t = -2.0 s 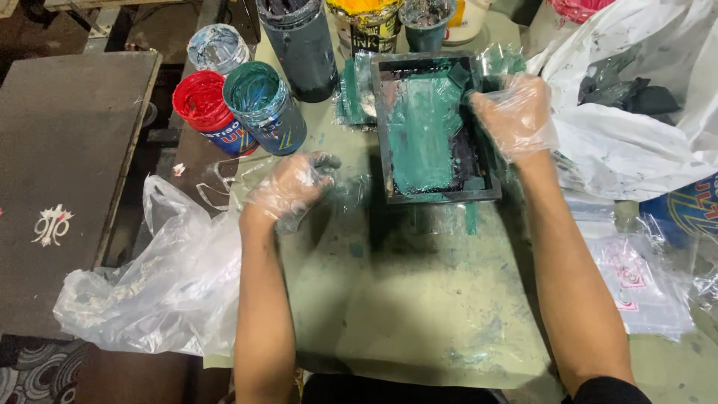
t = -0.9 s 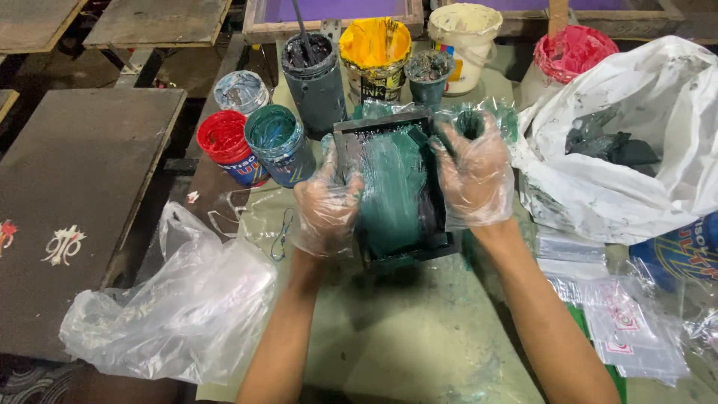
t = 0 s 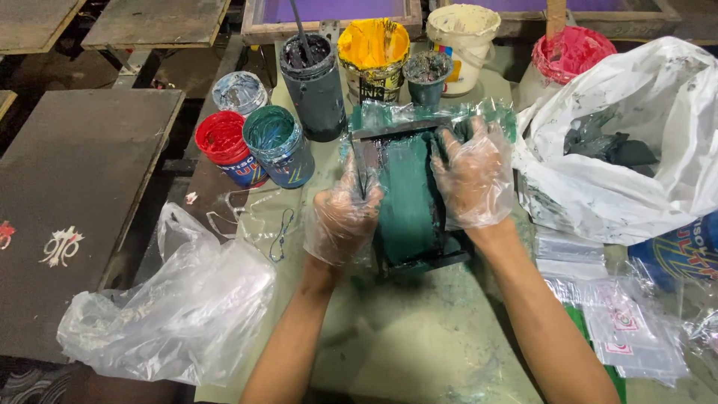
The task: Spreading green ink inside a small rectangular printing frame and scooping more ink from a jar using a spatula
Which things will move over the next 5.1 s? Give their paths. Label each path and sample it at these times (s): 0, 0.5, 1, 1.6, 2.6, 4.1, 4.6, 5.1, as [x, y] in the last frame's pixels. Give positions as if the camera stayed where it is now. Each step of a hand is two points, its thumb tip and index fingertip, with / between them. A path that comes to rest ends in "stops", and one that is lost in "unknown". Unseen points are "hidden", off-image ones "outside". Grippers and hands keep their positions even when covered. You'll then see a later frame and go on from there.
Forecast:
small black printing frame: [409, 196] [412, 196] [407, 195] [406, 198] [413, 205] [369, 233] stops
left hand: [368, 187]/[359, 173] [377, 185]/[371, 171] [361, 181]/[351, 154] [361, 177]/[344, 154] [379, 187]/[371, 165] [345, 211]/[325, 212] [336, 204]/[320, 184] [339, 208]/[325, 187]
right hand: [436, 165]/[443, 142] [427, 166]/[439, 148] [440, 140]/[441, 140] [439, 141]/[448, 105] [427, 183]/[430, 143] [397, 181]/[399, 176] [426, 170]/[409, 164] [399, 173]/[399, 168]

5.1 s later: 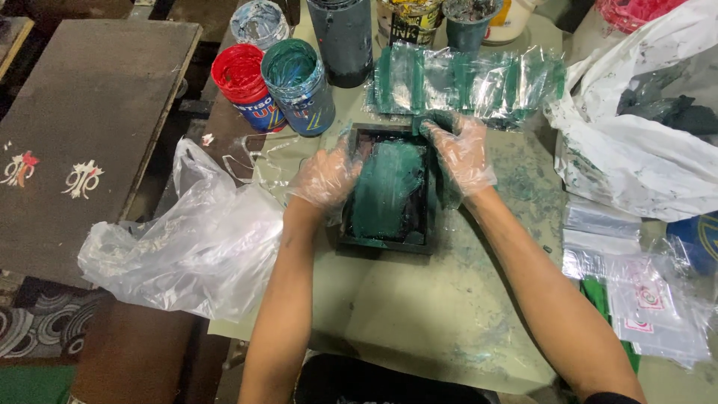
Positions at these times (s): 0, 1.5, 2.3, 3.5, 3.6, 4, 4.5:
small black printing frame: [389, 190] [385, 196] [384, 193] [389, 190] [387, 192] [388, 199] [379, 200]
small ink-covered squeegee: hidden [389, 147] [381, 216] [362, 208] [357, 210] [384, 158] [386, 209]
left hand: [360, 163]/[347, 140] [372, 143]/[371, 124] [359, 141]/[364, 119] [364, 144]/[356, 123] [361, 143]/[350, 128] [363, 122]/[348, 126] [372, 145]/[356, 114]
right hand: [427, 130]/[428, 125] [390, 143]/[399, 144] [395, 227]/[390, 215] [367, 210]/[360, 202] [365, 226]/[368, 219] [398, 177]/[405, 177] [402, 226]/[402, 217]

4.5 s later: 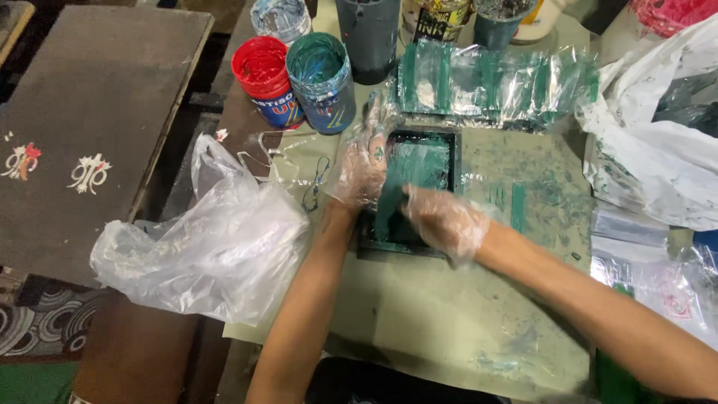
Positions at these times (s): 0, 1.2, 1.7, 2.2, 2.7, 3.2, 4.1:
small ink-covered squeegee: [402, 202] [403, 162] [416, 184] [397, 141] [406, 220] [435, 136] [444, 153]
left hand: [404, 135]/[388, 102] [409, 132]/[407, 102] [390, 132]/[403, 100] [399, 140]/[398, 114] [408, 130]/[402, 107] [387, 117]/[391, 95] [355, 116]/[341, 114]
right hand: [418, 219]/[417, 210] [417, 172]/[416, 160] [471, 219]/[435, 203] [405, 155]/[408, 154] [410, 210]/[416, 199] [432, 137]/[434, 128] [451, 156]/[463, 152]

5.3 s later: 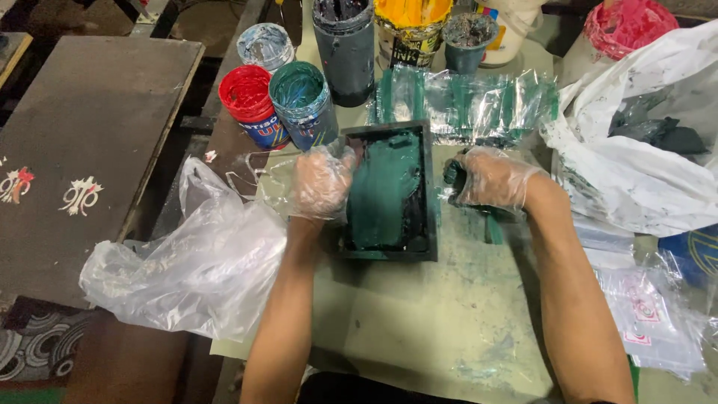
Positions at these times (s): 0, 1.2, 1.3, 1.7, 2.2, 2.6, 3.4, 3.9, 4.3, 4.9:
small black printing frame: [387, 192] [404, 175] [410, 182] [420, 183] [421, 181] [427, 185] [483, 155] [382, 198] [363, 200] [352, 195]
small ink-covered squeegee: [402, 140] [424, 123] [426, 130] hidden hidden hidden hidden hidden hidden hidden
left hand: [346, 150]/[342, 151] [363, 124]/[356, 136] [369, 130]/[354, 146] [383, 147]/[370, 154] [388, 145]/[367, 137] [389, 167]/[396, 159] [441, 94]/[431, 114] [349, 151]/[337, 164] [329, 159]/[315, 171] [315, 155]/[308, 161]
right hand: [461, 183]/[457, 178] [484, 103]/[485, 93] [470, 109]/[464, 105] [483, 108]/[470, 94] [501, 125]/[474, 114] [462, 139]/[470, 114] [573, 64]/[579, 56] [410, 128]/[417, 119] [384, 137]/[390, 133] [380, 140]/[384, 131]

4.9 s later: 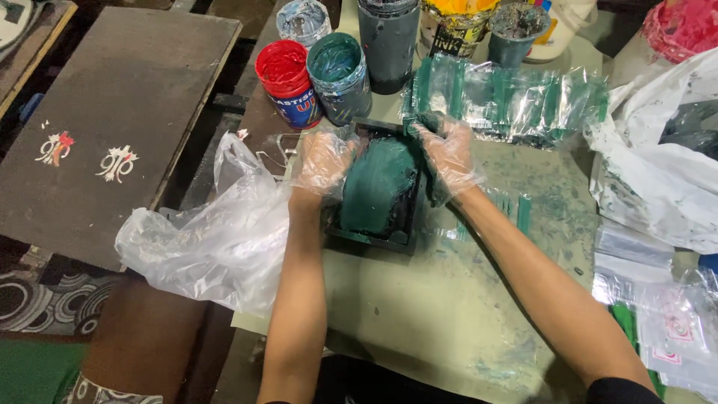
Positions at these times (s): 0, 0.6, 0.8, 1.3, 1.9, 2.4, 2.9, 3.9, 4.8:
small ink-covered squeegee: hidden hidden [400, 147] [405, 150] [382, 156] [379, 176] [377, 157] [376, 139] [384, 148]
right hand: [414, 131]/[419, 122] [409, 134]/[410, 130] [401, 147]/[405, 137] [407, 149]/[412, 156] [392, 171]/[395, 166] [377, 187]/[378, 175] [380, 163]/[385, 150] [381, 145]/[385, 141] [387, 151]/[391, 147]

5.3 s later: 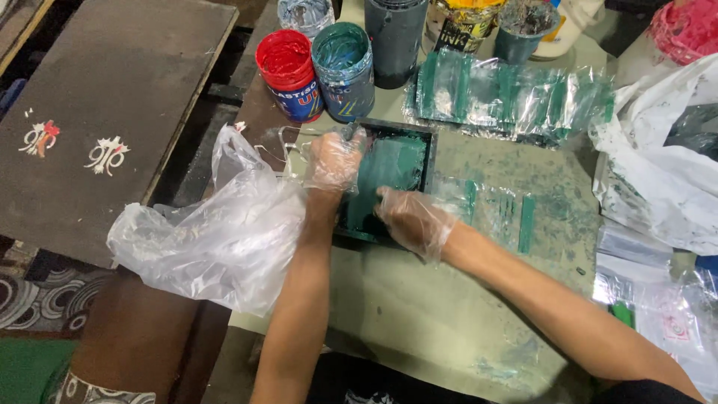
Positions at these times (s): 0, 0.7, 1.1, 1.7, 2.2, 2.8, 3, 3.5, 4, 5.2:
small black printing frame: [385, 185] [384, 185] [385, 188] [385, 191] [385, 186] [384, 188] [381, 187] [382, 188] [386, 189] [447, 141]
small ink-covered squeegee: [379, 202] [382, 157] [401, 162] [387, 159] [378, 154] [376, 185] [373, 200] [411, 153] [412, 154] [498, 96]
clear plastic sheet with green stripes: [485, 211] [485, 211] [485, 211] [485, 211] [485, 211] [485, 211] [485, 211] [485, 211] [485, 211] [500, 225]
left hand: [355, 137]/[348, 145] [356, 135]/[346, 148] [356, 133]/[348, 142] [355, 137]/[344, 148] [354, 135]/[346, 143] [356, 138]/[342, 148] [357, 137]/[345, 148] [353, 136]/[344, 147] [360, 143]/[350, 150] [422, 56]/[406, 74]
right hand: [389, 212]/[382, 199] [389, 166]/[394, 164] [413, 163]/[418, 165] [395, 167]/[403, 172] [378, 170]/[387, 165] [388, 193]/[390, 190] [383, 204]/[385, 200] [419, 162]/[416, 154] [464, 186]/[458, 154] [482, 178]/[485, 160]

